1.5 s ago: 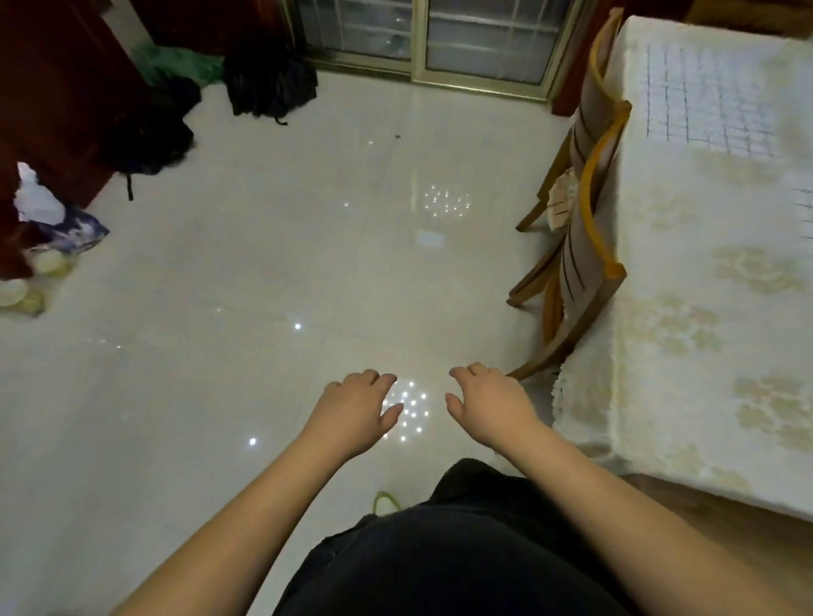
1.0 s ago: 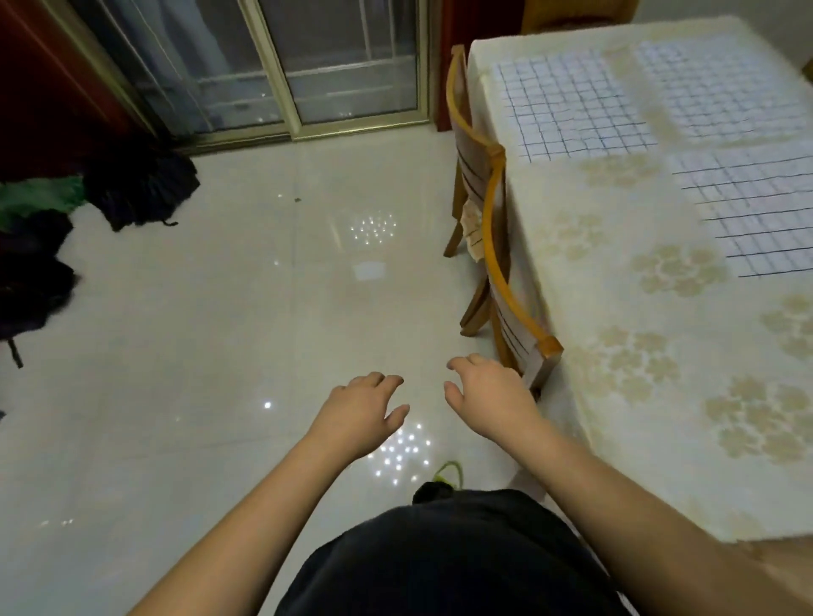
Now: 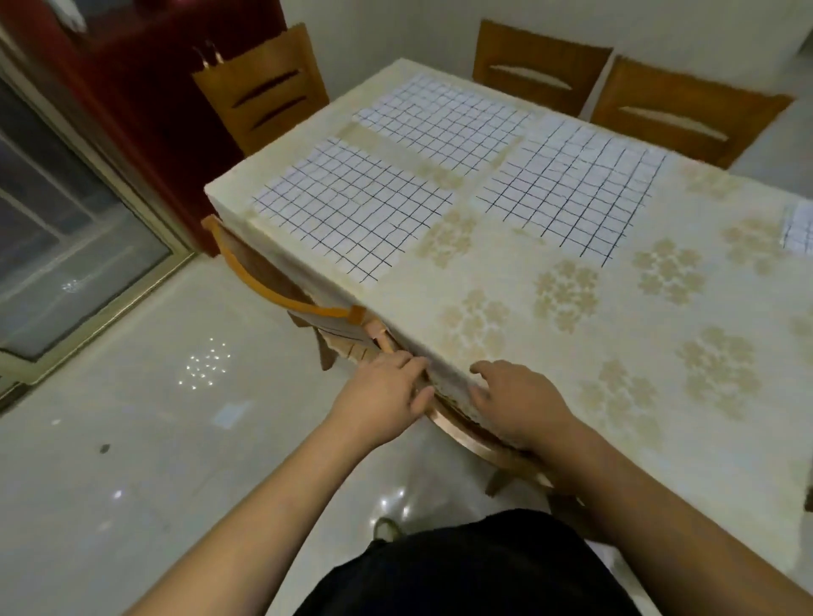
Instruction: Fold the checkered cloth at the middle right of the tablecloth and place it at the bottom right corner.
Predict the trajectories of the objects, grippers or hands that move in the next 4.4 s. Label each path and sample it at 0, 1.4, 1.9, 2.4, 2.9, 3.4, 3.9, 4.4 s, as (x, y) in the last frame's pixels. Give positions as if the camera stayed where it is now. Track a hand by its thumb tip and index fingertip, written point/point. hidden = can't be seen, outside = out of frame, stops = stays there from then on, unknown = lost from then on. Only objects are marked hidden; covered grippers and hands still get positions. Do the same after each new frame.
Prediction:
white checkered cloth: (574, 185) (574, 185) (571, 157) (565, 166) (531, 225) (497, 239) (506, 245) (510, 260)
left hand: (434, 384)/(429, 354) (498, 230)/(500, 222) (493, 232)/(494, 225) (492, 234)/(493, 229) (479, 275)/(486, 268) (454, 287)/(468, 272) (467, 270)/(480, 259) (476, 261)/(484, 250)
right hand: (467, 377)/(471, 371) (519, 242)/(534, 224) (517, 245)/(534, 234) (516, 253)/(536, 246) (472, 334)/(484, 340) (445, 321)/(461, 326) (503, 296)/(517, 290) (532, 298)/(542, 283)

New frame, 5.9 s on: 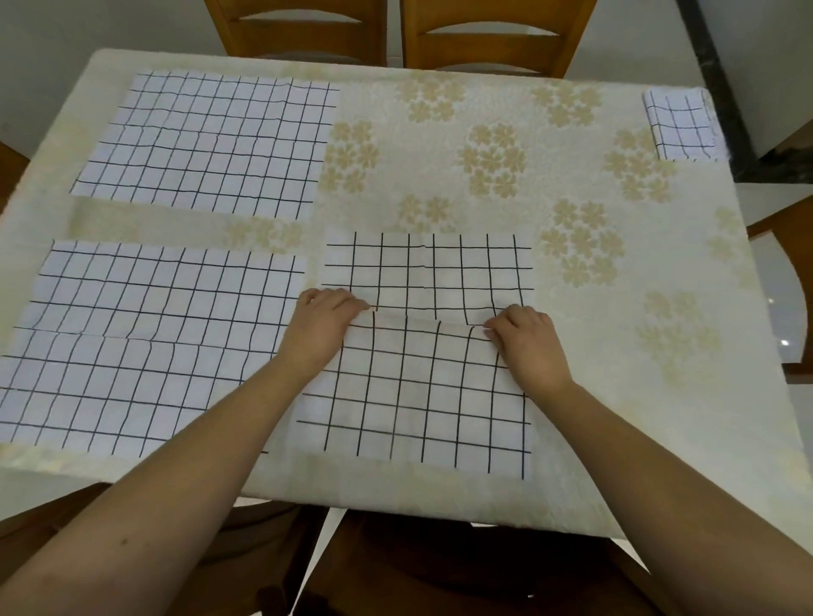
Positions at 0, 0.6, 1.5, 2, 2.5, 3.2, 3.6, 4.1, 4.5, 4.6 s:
white checkered cloth: (422, 362) (417, 302) (412, 379) (404, 391) (408, 395) (403, 398) (400, 396) (399, 406) (410, 400) (416, 405)
left hand: (348, 313)/(360, 306) (304, 231)/(305, 231) (279, 452)/(288, 444) (307, 446)/(305, 430) (318, 448)/(320, 442) (376, 476)/(377, 480) (385, 470)/(391, 470) (369, 457)/(375, 463) (340, 428)/(341, 427) (342, 414)/(335, 411)
right hand: (492, 332)/(493, 329) (553, 272)/(547, 264) (536, 468)/(524, 459) (502, 454)/(496, 446) (435, 457)/(436, 468) (429, 335)/(426, 324) (426, 310)/(425, 307) (415, 319)/(425, 321) (450, 318)/(442, 310) (465, 324)/(457, 314)

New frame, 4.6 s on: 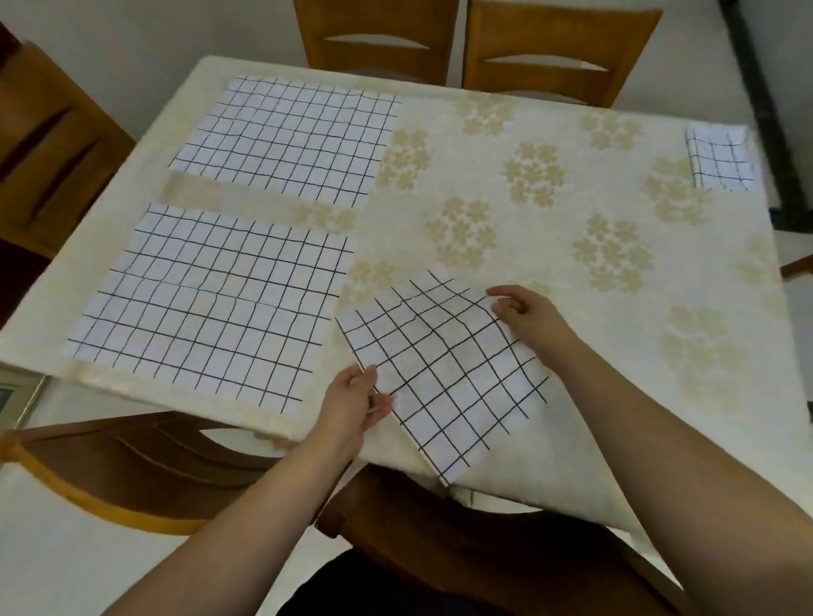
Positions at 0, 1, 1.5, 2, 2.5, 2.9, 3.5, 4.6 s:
white checkered cloth: (441, 371) (484, 274) (451, 364) (450, 365) (457, 364) (483, 376) (487, 385) (472, 398)
left hand: (375, 368)/(368, 369) (397, 200)/(396, 173) (384, 364)/(381, 335) (376, 367)/(366, 351) (393, 364)/(397, 355) (459, 408)/(469, 403) (446, 390)/(445, 371) (447, 377)/(450, 372)
right hand: (494, 305)/(487, 296) (592, 271)/(592, 263) (504, 439)/(507, 439) (478, 411)/(475, 400) (448, 419)/(457, 384) (497, 360)/(487, 387) (514, 397)/(515, 408) (516, 371)/(545, 357)

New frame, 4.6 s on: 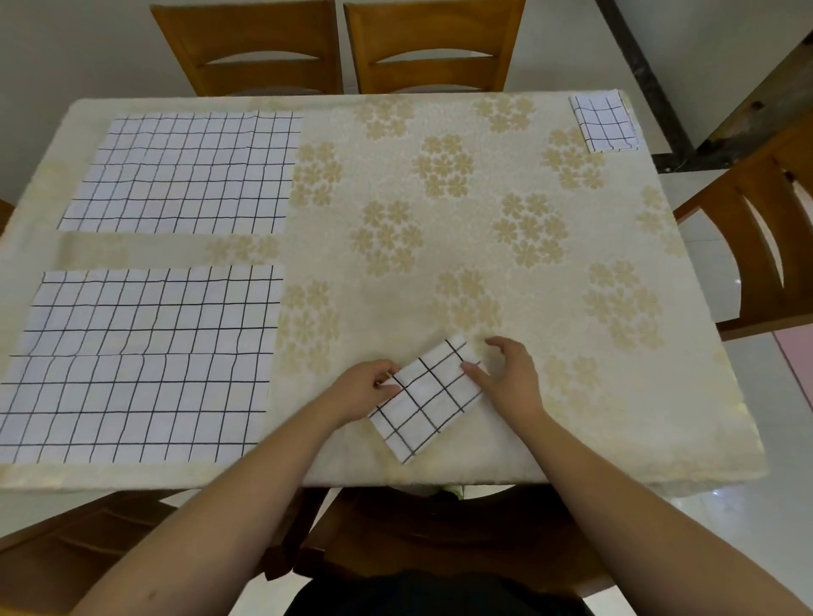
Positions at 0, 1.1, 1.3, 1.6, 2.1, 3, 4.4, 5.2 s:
white checkered cloth: (428, 398) (417, 395) (416, 397) (416, 397) (416, 398) (415, 388) (417, 438) (579, 587)
left hand: (399, 384)/(402, 378) (402, 407)/(394, 369) (397, 415)/(393, 376) (392, 416)/(391, 376) (393, 413)/(388, 374) (362, 357)/(364, 365) (355, 414)/(353, 409) (501, 510)/(506, 524)
right hand: (463, 362)/(487, 341) (422, 372)/(418, 352) (411, 379)/(406, 349) (406, 395)/(406, 367) (443, 379)/(449, 345) (452, 370)/(453, 379) (471, 434)/(477, 423) (679, 613)/(655, 606)

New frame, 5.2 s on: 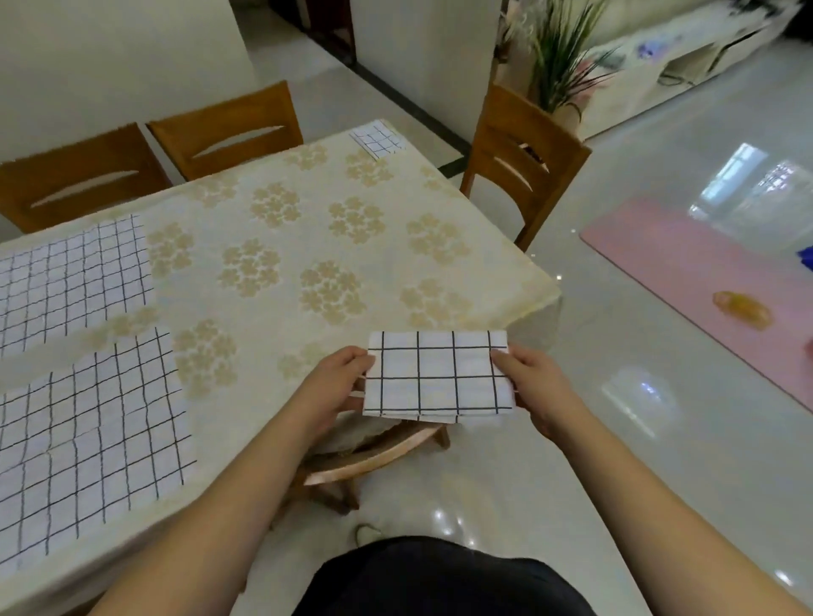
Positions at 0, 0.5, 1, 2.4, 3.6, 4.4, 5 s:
white checkered cloth: (438, 376) (603, 423) (627, 391) (699, 241) (663, 113) (581, 77) (533, 54)
left hand: (371, 358)/(379, 366) (529, 393)/(535, 402) (566, 357)/(567, 363) (647, 225)/(643, 231) (621, 111)/(626, 114) (552, 82)/(552, 87) (513, 57)/(516, 62)
right hand: (493, 354)/(484, 362) (667, 416)/(651, 418) (690, 399)/(682, 402) (749, 231)/(737, 238) (688, 98)/(684, 106) (596, 61)/(596, 65) (538, 40)/(538, 45)

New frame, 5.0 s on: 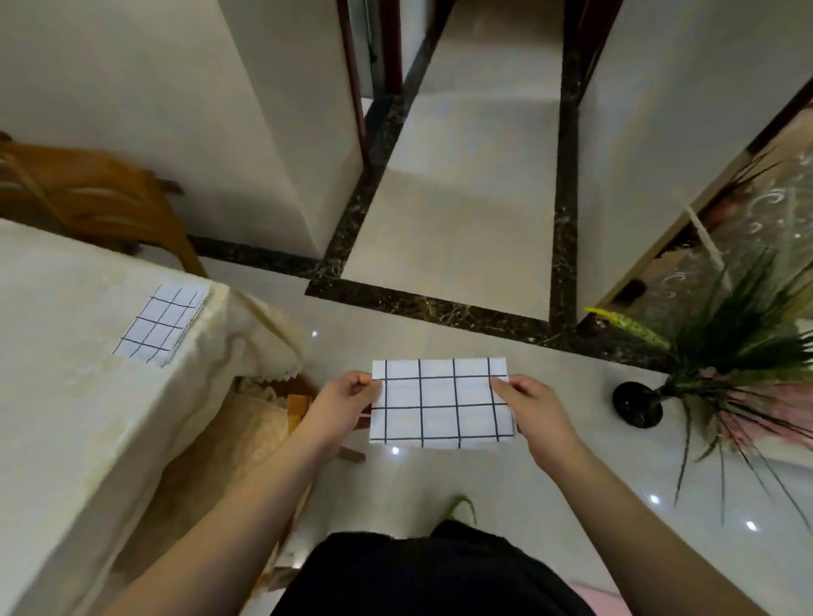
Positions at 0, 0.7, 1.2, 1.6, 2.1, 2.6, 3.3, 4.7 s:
white checkered cloth: (441, 403) (345, 297) (263, 278) (222, 275) (173, 292) (156, 311) (145, 311) (155, 313)
left hand: (380, 383)/(384, 393) (290, 304)/(299, 314) (221, 307)/(227, 310) (191, 314)/(197, 318) (138, 334)/(145, 339) (117, 349)/(121, 354) (103, 355)/(93, 368) (101, 318)/(77, 321)
right hand: (494, 378)/(486, 385) (378, 268)/(377, 272) (287, 246)/(286, 252) (235, 247)/(239, 253) (186, 264)/(195, 270) (177, 283)/(187, 284) (152, 273)/(164, 271) (138, 286)/(124, 288)

